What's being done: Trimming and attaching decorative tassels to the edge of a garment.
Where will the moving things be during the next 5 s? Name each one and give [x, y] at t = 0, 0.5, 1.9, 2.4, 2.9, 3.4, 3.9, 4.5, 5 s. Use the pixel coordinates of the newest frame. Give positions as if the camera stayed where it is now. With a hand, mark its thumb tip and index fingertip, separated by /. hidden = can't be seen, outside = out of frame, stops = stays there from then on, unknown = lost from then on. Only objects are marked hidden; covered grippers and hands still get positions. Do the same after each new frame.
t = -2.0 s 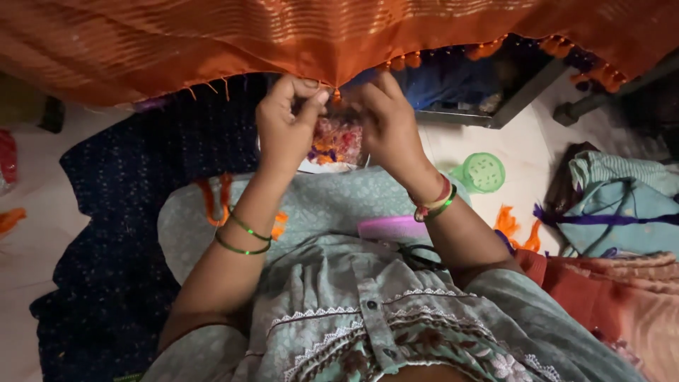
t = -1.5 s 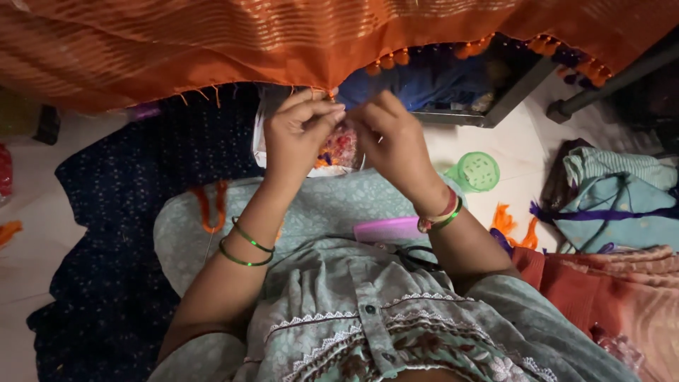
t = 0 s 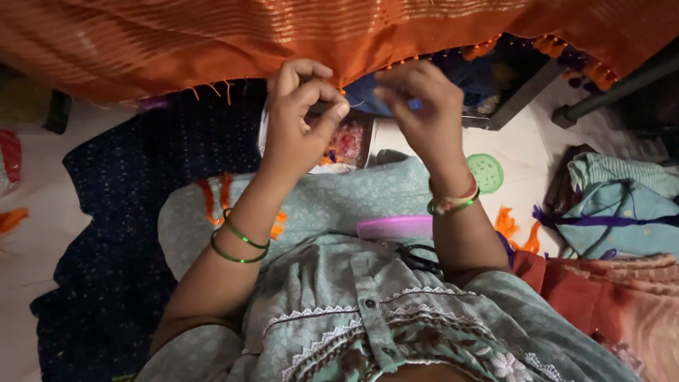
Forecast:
black-handled scissors: [412, 254] [412, 254] [403, 247] [406, 191] [374, 139] [380, 140] [417, 124] [411, 102] [410, 98]
small orange tassel: [341, 93] [354, 102] [324, 58] [307, 70] [301, 69] [307, 69] [314, 76] [311, 64] [306, 76]
orange saree with gold stripes: [329, 34] [346, 33] [296, 41] [296, 41] [296, 41] [296, 41] [304, 45] [324, 32] [324, 32]
left hand: [343, 109]/[336, 106] [339, 92]/[326, 95] [323, 83]/[317, 83] [307, 79]/[303, 80] [293, 86]/[287, 88] [295, 84]/[290, 89] [316, 61]/[319, 67] [310, 93]/[311, 94] [304, 97]/[297, 101]
right hand: [378, 90]/[380, 76] [382, 95]/[387, 90] [426, 284]/[420, 258] [429, 248]/[432, 237] [398, 178]/[406, 177] [399, 186]/[411, 179] [427, 169]/[446, 148] [435, 142]/[456, 118] [452, 134]/[462, 113]

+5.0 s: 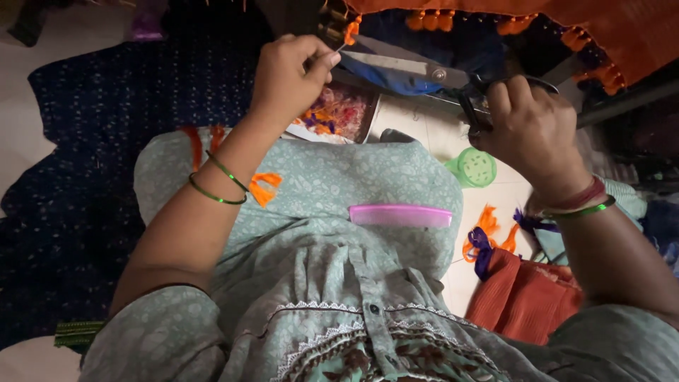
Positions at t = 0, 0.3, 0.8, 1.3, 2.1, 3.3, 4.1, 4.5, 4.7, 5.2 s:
black-handled scissors: [451, 77] [445, 73] [414, 160] [389, 199] [389, 199] [388, 197] [451, 131] [454, 114] [454, 104] [433, 76]
small orange tassel: [351, 31] [355, 39] [369, 4] [369, 4] [369, 4] [366, 0] [357, 28] [353, 45] [353, 46] [350, 31]
orange saree with gold stripes: [371, 4] [371, 4] [371, 4] [371, 4] [371, 4] outside outside outside stops
left hand: [336, 55]/[327, 58] [340, 65]/[324, 74] [314, 110]/[315, 110] [356, 156]/[355, 153] [334, 86]/[330, 63] [365, 20]/[358, 5] [355, 9]/[348, 25] [358, 24]/[361, 37] [357, 34]/[362, 39] [346, 47]/[351, 50]
right hand: [483, 125]/[501, 104] [485, 105]/[498, 103] [442, 185]/[433, 163] [374, 162]/[373, 152] [502, 159]/[499, 158] [414, 240]/[408, 218] [451, 177]/[463, 167] [460, 165]/[477, 142] [459, 157]/[477, 128] [444, 131]/[468, 101]

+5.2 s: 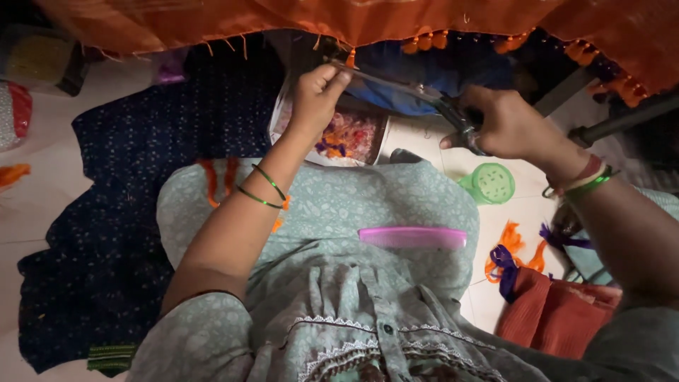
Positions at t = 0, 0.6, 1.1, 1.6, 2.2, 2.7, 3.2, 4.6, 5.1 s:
black-handled scissors: [430, 95] [426, 90] [434, 153] [418, 214] [412, 202] [368, 198] [440, 210] stops
long orange thread bundle: [217, 185] [217, 185] [217, 185] [217, 185] [217, 185] [217, 185] [318, 159] [441, 108] [392, 164]
small orange tassel: [350, 59] [356, 57] [360, 52] [353, 60] hidden hidden [397, 23] stops
orange saree with gold stripes: [345, 18] [345, 18] [345, 18] [351, 22] hidden hidden [358, 1] stops
left hand: [347, 74]/[352, 76] [352, 74]/[359, 79] [333, 93]/[327, 59] [357, 47]/[352, 27] [313, 88]/[314, 83] [204, 201]/[202, 200] [307, 171]/[306, 169] [357, 161]/[359, 171] [409, 132]/[412, 126]
right hand: [445, 145]/[466, 116] [438, 143]/[462, 115] [457, 181]/[454, 163] [456, 231]/[436, 218] [414, 195]/[411, 177] [390, 195]/[384, 186] [362, 182]/[356, 162] [521, 47]/[514, 45] [418, 120]/[421, 118]

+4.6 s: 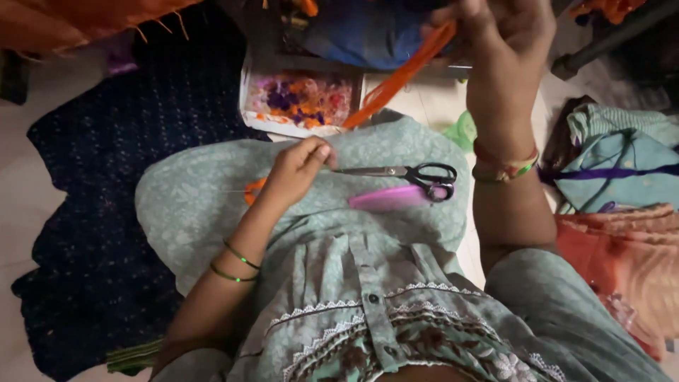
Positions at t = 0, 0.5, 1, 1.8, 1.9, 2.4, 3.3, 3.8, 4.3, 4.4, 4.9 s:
pink comb: [395, 196] [395, 196] [373, 208] [401, 192] [417, 186] [401, 184] [501, 191] [482, 168] [449, 197] [450, 170] [427, 197]
long orange thread bundle: [398, 80] [351, 151] [339, 61] [347, 34] [375, 56] [391, 162] [454, 159] [440, 173] [442, 178] [431, 179] [337, 134]
left hand: [326, 148]/[330, 157] [371, 110]/[373, 103] [350, 10]/[352, 2] [382, 27]/[379, 25] [394, 48]/[391, 44] [382, 166]/[384, 157] [420, 149]/[422, 150] [413, 183]/[412, 185] [411, 186]/[410, 187] [409, 183]/[408, 185] [350, 131]/[348, 128]
right hand: outside [376, 97]/[380, 93] [389, 218]/[375, 198] [413, 217]/[407, 190] [420, 197]/[413, 184] [396, 149]/[394, 148] [487, 173]/[480, 175] [476, 189]/[479, 175] [448, 198]/[447, 183] [456, 194]/[455, 182] [440, 180]/[439, 167]

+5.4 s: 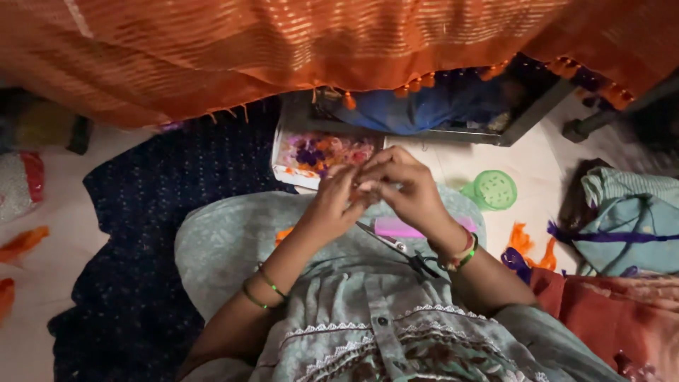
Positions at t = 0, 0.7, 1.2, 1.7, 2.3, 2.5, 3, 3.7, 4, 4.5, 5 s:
long orange thread bundle: [372, 176] [404, 182] [388, 170] [358, 165] [360, 152] [360, 151] [357, 147] [356, 155] [353, 171] [364, 169] [366, 152]
orange saree with gold stripes: [339, 42] [333, 64] [348, 60] [337, 70] [329, 77] [329, 78] [328, 79] [345, 70] [359, 65] stops
left hand: [371, 196]/[368, 172] [349, 110]/[344, 95] [344, 124]/[335, 111] [345, 138]/[343, 118] [347, 142]/[344, 137] [346, 142]/[344, 137] [346, 141]/[343, 139] [345, 145]/[346, 144] [358, 123]/[372, 117] [373, 138]/[377, 126] [368, 133]/[373, 141]
right hand: [369, 184]/[366, 179] [417, 145]/[418, 141] [398, 148]/[399, 144] [377, 147]/[365, 133] [372, 133]/[358, 126] [372, 132]/[359, 124] [372, 131]/[358, 122] [374, 139]/[369, 133] [386, 134]/[387, 128] [386, 129]/[393, 121] [404, 108]/[418, 106]

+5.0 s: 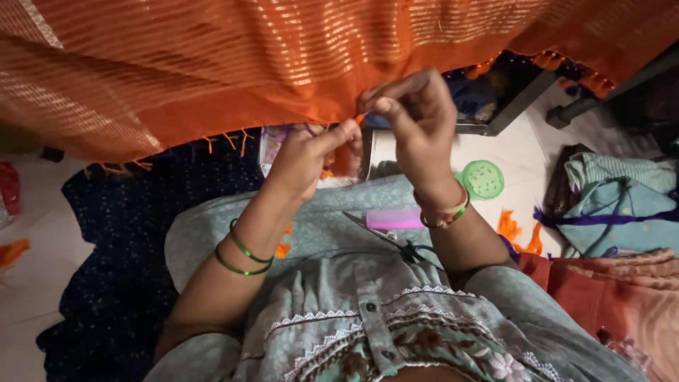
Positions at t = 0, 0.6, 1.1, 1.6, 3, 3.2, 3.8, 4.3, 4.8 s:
pink comb: [398, 219] [398, 219] [398, 219] [398, 219] [398, 219] [398, 219] [398, 219] [407, 219] [413, 121]
long orange thread bundle: [348, 143] [363, 108] [375, 98] [388, 131] [331, 145] [333, 145] [338, 144] [319, 130] [317, 127]
orange saree with gold stripes: [334, 57] [314, 74] [313, 77] [318, 77] [332, 44] [331, 44] [340, 48] [334, 41] [331, 48]
left hand: [350, 125]/[355, 132] [338, 121]/[351, 127] [338, 120]/[347, 124] [340, 139]/[342, 128] [329, 124]/[338, 123] [331, 135]/[337, 131] [335, 120]/[343, 121] [318, 107]/[328, 112] [315, 116]/[327, 116]
right hand: [382, 97]/[396, 94] [441, 46]/[456, 46] [479, 38]/[484, 45] [473, 95]/[472, 102] [339, 125]/[341, 114] [331, 112]/[328, 119] [367, 172]/[365, 161] [418, 232]/[410, 210] [373, 139]/[341, 127]

